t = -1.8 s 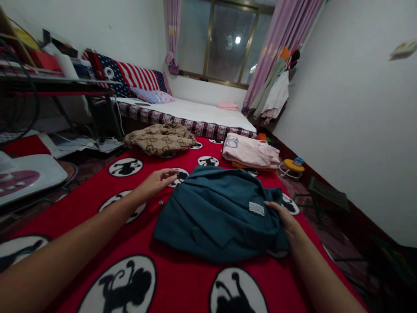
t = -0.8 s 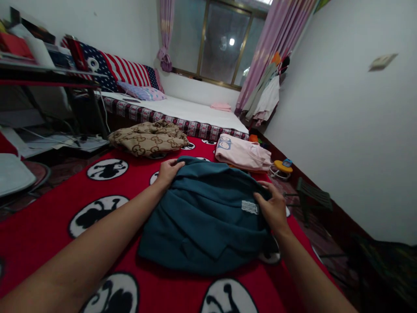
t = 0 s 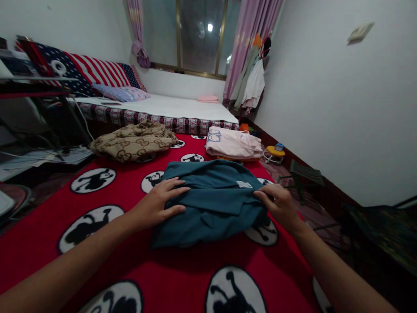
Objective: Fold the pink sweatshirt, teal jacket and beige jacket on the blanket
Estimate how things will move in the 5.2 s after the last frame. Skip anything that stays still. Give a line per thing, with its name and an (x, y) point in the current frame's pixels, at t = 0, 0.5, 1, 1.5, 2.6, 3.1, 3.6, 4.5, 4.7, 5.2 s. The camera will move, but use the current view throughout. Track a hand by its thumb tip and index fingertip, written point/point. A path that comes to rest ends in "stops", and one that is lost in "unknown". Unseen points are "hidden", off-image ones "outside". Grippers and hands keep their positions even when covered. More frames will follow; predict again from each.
teal jacket: (210, 202) (207, 204) (211, 205) (208, 204) hidden hidden hidden (235, 141) stops
left hand: (184, 209)/(191, 192) (174, 173)/(174, 163) (210, 188)/(209, 177) (187, 176)/(180, 166) (160, 165)/(162, 164) (168, 164)/(169, 164) (175, 169)/(171, 165) (174, 171)/(173, 164) (173, 173)/(173, 164) (145, 127)/(139, 122)
right hand: (252, 194)/(254, 199) (244, 188)/(248, 172) (234, 192)/(242, 180) (235, 190)/(252, 186) unknown

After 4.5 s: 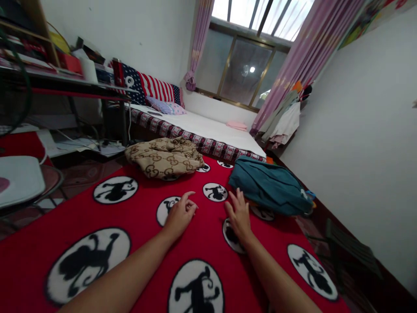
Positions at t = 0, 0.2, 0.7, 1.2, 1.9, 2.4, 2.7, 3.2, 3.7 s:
beige patterned jacket: (165, 158) (165, 158) (170, 156) (166, 156) (225, 250) (201, 255) (189, 246) outside (194, 300)
left hand: (196, 205)/(196, 194) (194, 205)/(196, 194) (181, 148)/(177, 142) (170, 153)/(158, 155) outside (213, 222)/(198, 183) (172, 220)/(174, 200) (101, 295)/(109, 277) (218, 294)/(224, 231)
right hand: (228, 201)/(230, 191) (206, 220)/(205, 214) (211, 220)/(206, 220) (208, 219)/(205, 224) unknown

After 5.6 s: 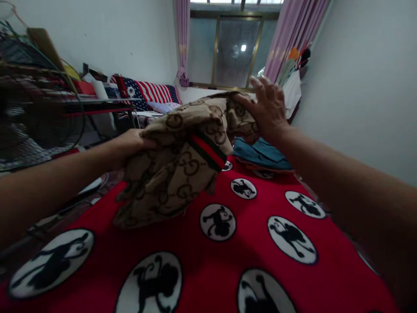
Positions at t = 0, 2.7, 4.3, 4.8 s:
beige patterned jacket: (182, 156) (233, 208) (210, 229) (210, 215)
right hand: (243, 117)/(237, 103) (297, 250)/(282, 239) (276, 186)/(279, 180) (252, 181)/(250, 176)

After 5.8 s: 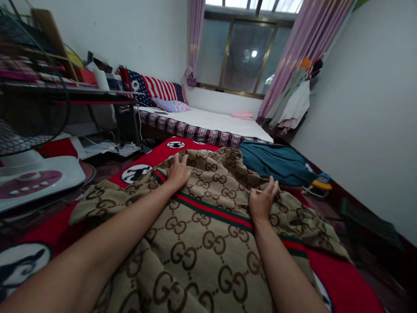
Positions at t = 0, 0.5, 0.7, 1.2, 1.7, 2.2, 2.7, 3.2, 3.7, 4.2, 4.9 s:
beige patterned jacket: (202, 226) (202, 227) (206, 228) (200, 203) (187, 243) (189, 260) (202, 235) (208, 231) (206, 238) (201, 241) (197, 237)
left hand: (191, 170)/(187, 156) (199, 168)/(194, 167) (192, 161)/(190, 163) (194, 133)/(189, 115) (178, 219)/(187, 197) (128, 304)/outside (211, 209)/(210, 192) unknown
right hand: (255, 188)/(269, 176) (245, 188)/(247, 187) (254, 182)/(253, 183) (259, 141)/(267, 131) (254, 236)/(247, 216) outside (321, 225)/(322, 212) (319, 221)/(313, 204) (356, 196)/(349, 193) (297, 225)/(280, 203) (291, 275)/(272, 255)

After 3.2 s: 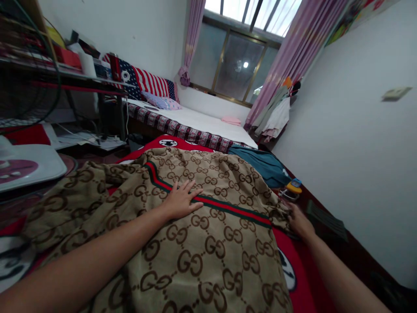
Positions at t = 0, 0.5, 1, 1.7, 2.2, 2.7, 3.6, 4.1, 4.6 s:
beige patterned jacket: (195, 228) (196, 232) (192, 234) (190, 230) (191, 224) (186, 225) (177, 227) (195, 235) (187, 236)
right hand: (290, 217)/(286, 203) (316, 196)/(312, 193) (274, 219)/(262, 201) (268, 257)/(254, 242) (238, 204)/(228, 193) (219, 186)/(220, 180) (210, 196)/(206, 192) (209, 199)/(205, 198) (206, 194)/(201, 179)

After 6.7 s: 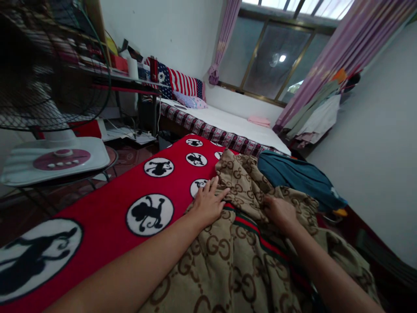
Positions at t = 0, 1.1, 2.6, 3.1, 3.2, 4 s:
beige patterned jacket: (241, 237) (235, 233) (244, 245) (242, 250) (244, 253) (245, 245)
left hand: (224, 202)/(229, 188) (224, 200)/(223, 186) (238, 206)/(237, 193) (237, 207)/(239, 194) (238, 207)/(239, 196) (218, 178)/(215, 179)
right hand: (270, 203)/(266, 203) (228, 169)/(234, 160) (301, 203)/(293, 185) (325, 199)/(327, 200) (342, 192)/(340, 195) (190, 252)/(192, 252)

